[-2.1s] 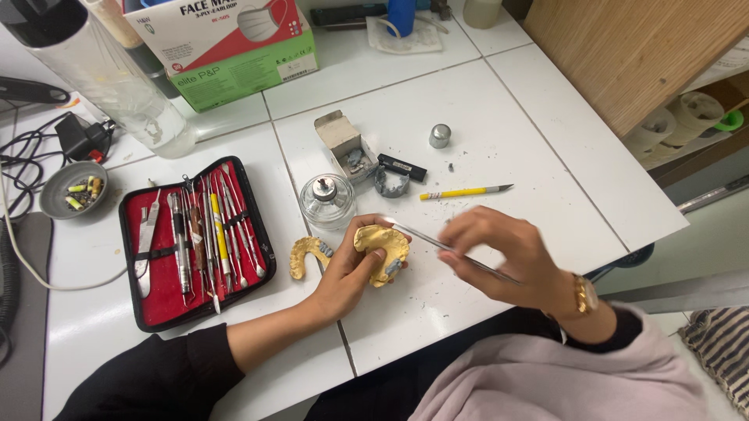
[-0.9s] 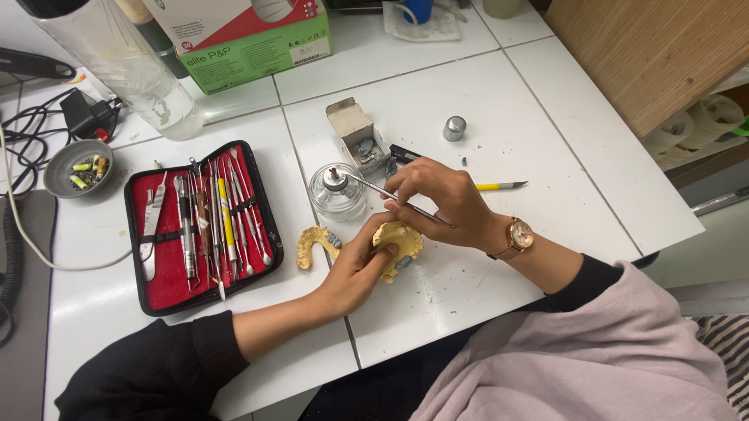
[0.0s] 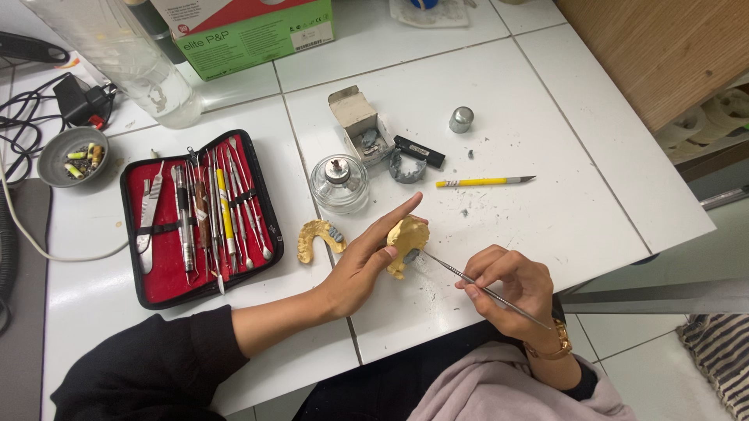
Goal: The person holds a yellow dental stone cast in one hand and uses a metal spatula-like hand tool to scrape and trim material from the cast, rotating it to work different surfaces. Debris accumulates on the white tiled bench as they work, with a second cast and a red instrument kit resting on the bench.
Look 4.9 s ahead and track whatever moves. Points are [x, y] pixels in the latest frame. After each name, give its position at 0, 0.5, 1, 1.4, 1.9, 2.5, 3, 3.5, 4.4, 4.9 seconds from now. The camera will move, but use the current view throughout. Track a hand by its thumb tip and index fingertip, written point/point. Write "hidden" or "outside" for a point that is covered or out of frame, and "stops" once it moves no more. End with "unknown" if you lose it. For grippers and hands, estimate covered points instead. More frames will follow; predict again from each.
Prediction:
yellow dental cast with full base: [407, 243] [405, 242] [397, 243] [388, 242] [390, 241] [403, 243] [413, 246] stops
metal dental spatula tool: [487, 291] [486, 298] [694, 308] [718, 321] [703, 311] [507, 295] [496, 272] [487, 284] stops
left hand: [399, 248]/[413, 197] [401, 249]/[414, 196] [392, 251]/[404, 198] [380, 250]/[396, 199] [382, 250]/[398, 199] [389, 252]/[412, 198] [407, 259]/[426, 204] [408, 266]/[431, 212] [407, 265]/[429, 218] [406, 265]/[429, 219]
right hand: [472, 284]/[483, 281] [474, 296]/[487, 295] [669, 289]/[690, 299] [695, 298]/[715, 313] [684, 294]/[702, 307] [496, 301]/[504, 295] [494, 273]/[485, 264] [471, 289]/[463, 273] stops

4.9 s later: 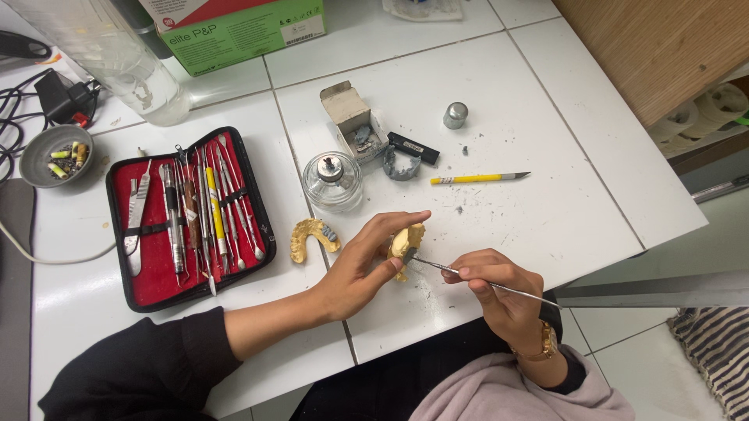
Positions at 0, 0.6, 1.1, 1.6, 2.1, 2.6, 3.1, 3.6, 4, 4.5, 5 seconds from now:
metal dental spatula tool: [485, 282] [511, 267] [428, 187] [391, 185] [385, 188] [385, 189] [390, 189] [498, 258] [491, 259] [484, 259] [493, 256]
left hand: [401, 262]/[424, 216] [388, 252]/[415, 204] [384, 243]/[412, 212] [389, 241]/[409, 224] [388, 243]/[410, 224] [389, 245]/[409, 226] [387, 242]/[410, 224] [388, 242]/[412, 222] [388, 242]/[410, 225] [386, 241]/[411, 223] [384, 245]/[413, 216]
right hand: [471, 284]/[464, 272] [504, 266]/[507, 255] [424, 191]/[432, 182] [381, 194]/[397, 188] [376, 200]/[394, 192] [376, 199]/[395, 193] [390, 208]/[403, 198] [493, 258]/[506, 264] [487, 261]/[498, 268] [482, 260]/[490, 268] [491, 260]/[503, 265]

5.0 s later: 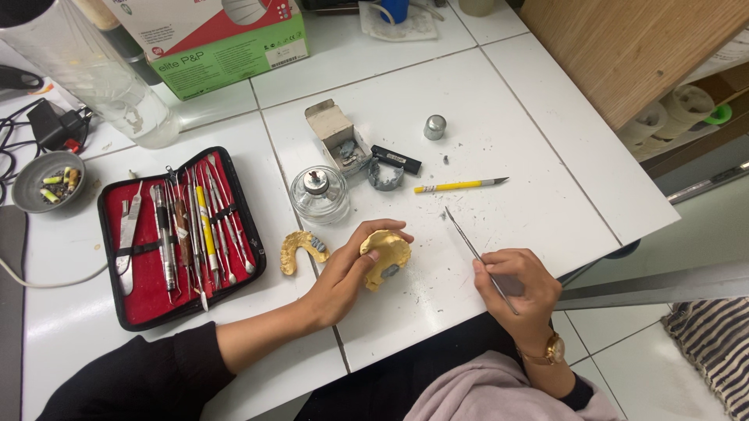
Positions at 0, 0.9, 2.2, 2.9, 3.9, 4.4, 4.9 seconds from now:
metal dental spatula tool: [481, 261] [466, 286] [461, 291] [460, 291] [464, 292] [482, 264] [387, 204]
right hand: [480, 265]/[491, 269] [477, 293]/[475, 282] [467, 297]/[467, 282] [465, 300]/[466, 285] [467, 299]/[470, 285] [481, 264]/[501, 257] [384, 215]/[397, 207]

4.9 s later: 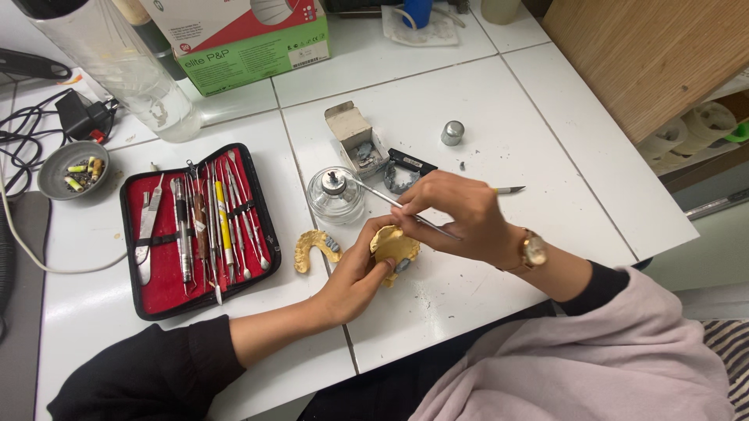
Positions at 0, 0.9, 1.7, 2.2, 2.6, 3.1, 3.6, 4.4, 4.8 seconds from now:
metal dental spatula tool: [401, 207] [379, 203] [377, 201] [376, 201] [383, 201] [501, 268] [491, 269] [491, 266] [480, 285]
left hand: [391, 261]/[401, 222] [395, 265]/[403, 227] [394, 263]/[402, 228] [392, 263]/[400, 226] [395, 262]/[403, 226] [394, 263]/[409, 219] [391, 266]/[408, 224] [390, 264]/[407, 222] [379, 272]/[412, 216]
right hand: [397, 218]/[411, 211] [381, 221]/[391, 212] [380, 223]/[390, 212] [380, 222]/[389, 212] [384, 220]/[392, 211] [495, 268]/[511, 273] [487, 271]/[496, 277] [488, 270]/[498, 275] [486, 290]/[492, 282]

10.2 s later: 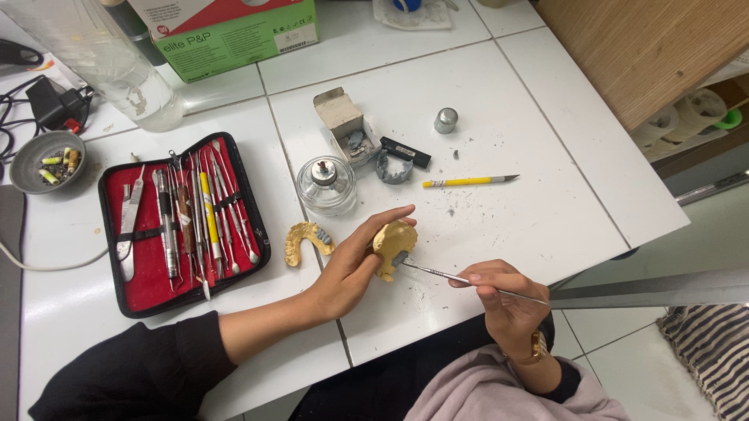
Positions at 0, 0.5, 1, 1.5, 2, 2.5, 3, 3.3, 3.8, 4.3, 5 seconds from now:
metal dental spatula tool: [475, 284] [474, 286] [474, 285] [506, 270] [403, 186] [381, 199] [384, 199] [382, 196] stops
left hand: [373, 263]/[409, 209] [373, 263]/[408, 210] [374, 261]/[409, 210] [377, 260]/[412, 214] [379, 259]/[408, 222] [380, 258]/[396, 220] [379, 258]/[396, 220] [378, 259]/[398, 223] [378, 258]/[397, 219] [375, 257]/[394, 212] [376, 257]/[393, 209]
right hand: [480, 286]/[477, 276] [478, 288]/[477, 279] [478, 286]/[477, 278] [518, 277]/[529, 263] [391, 194]/[410, 184] [379, 205]/[396, 203] stops

